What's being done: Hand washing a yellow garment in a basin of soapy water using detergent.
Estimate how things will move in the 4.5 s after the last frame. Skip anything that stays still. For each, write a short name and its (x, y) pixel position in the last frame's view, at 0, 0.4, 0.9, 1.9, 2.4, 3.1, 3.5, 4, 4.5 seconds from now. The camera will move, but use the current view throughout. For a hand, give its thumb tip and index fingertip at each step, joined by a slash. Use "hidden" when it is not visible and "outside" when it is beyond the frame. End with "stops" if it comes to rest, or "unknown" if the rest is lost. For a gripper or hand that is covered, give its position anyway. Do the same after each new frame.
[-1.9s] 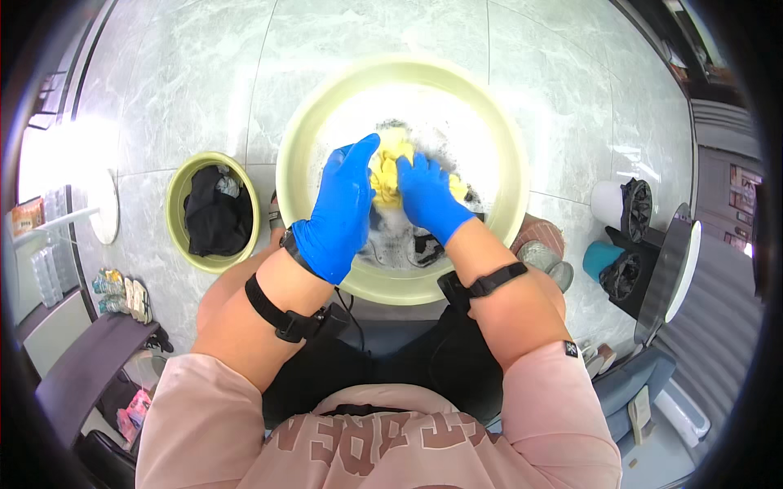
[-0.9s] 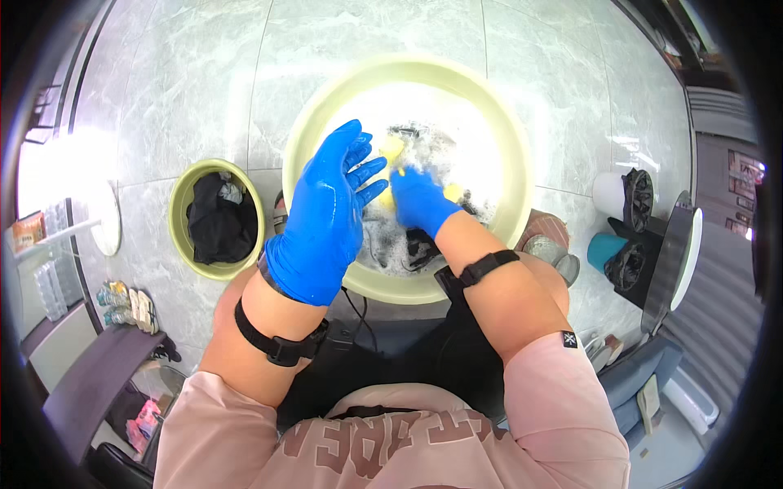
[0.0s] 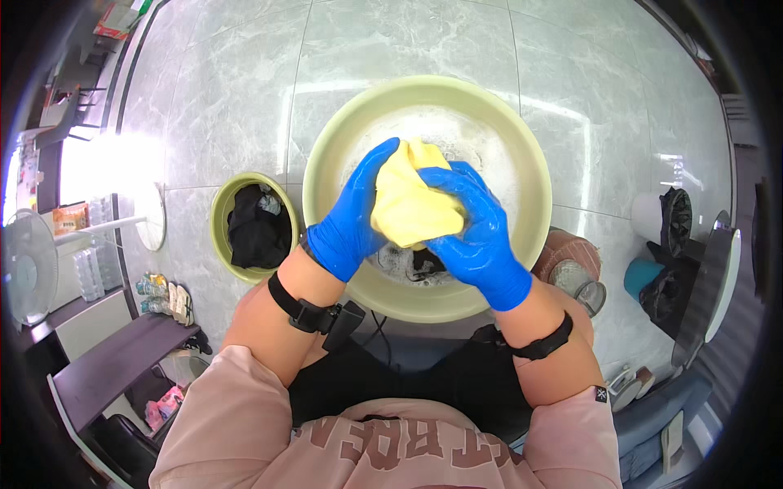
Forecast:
yellow garment: (415, 196) (417, 187) (433, 185) (427, 188) (425, 189) (423, 198) (439, 183) (435, 172) (425, 188)
left hand: (426, 199)/(435, 175) (449, 210)/(446, 205) (417, 178)/(417, 165) (401, 162)/(412, 158) (352, 176)/(366, 156) (354, 161)/(371, 146) (411, 160)/(436, 147) (417, 156)/(437, 143) (414, 166)/(415, 141)
right hand: (420, 228)/(426, 170) (409, 221)/(446, 157) (445, 180)/(454, 164) (441, 210)/(441, 197) (426, 225)/(422, 198) (452, 208)/(442, 180) (474, 199)/(474, 153) (423, 183)/(453, 152) (433, 159)/(432, 150)

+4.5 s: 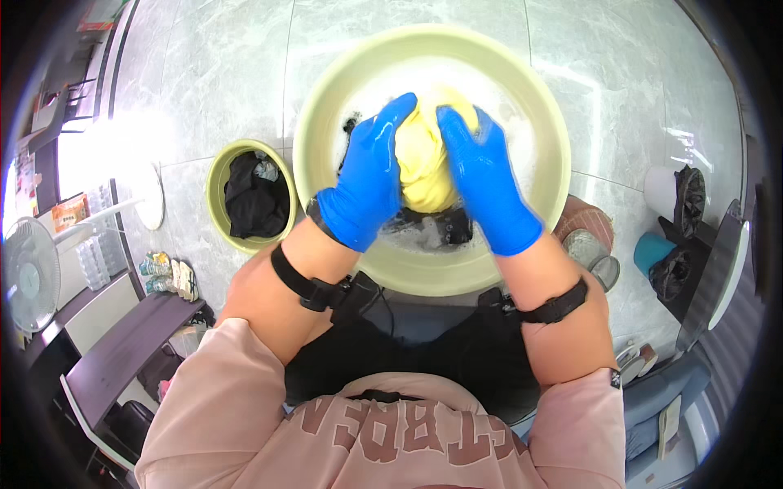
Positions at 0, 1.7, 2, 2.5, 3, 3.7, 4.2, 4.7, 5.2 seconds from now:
yellow garment: (428, 149) (464, 135) (447, 141) (439, 146) (447, 151) (435, 145) (460, 142) (471, 140) (462, 124)
left hand: (414, 124)/(416, 96) (383, 87)/(402, 90) (377, 94)/(401, 90) (367, 92)/(391, 84) (376, 97)/(399, 92) (386, 87)/(407, 86) (378, 99)/(391, 98) (412, 88)/(449, 88) (421, 95)/(450, 92)
right hand: (437, 115)/(436, 106) (453, 170)/(448, 145) (446, 158)/(445, 137) (449, 170)/(439, 139) (438, 159)/(448, 124) (447, 155)/(441, 116) (477, 131)/(477, 92) (506, 115)/(491, 96) (489, 78)/(467, 64)

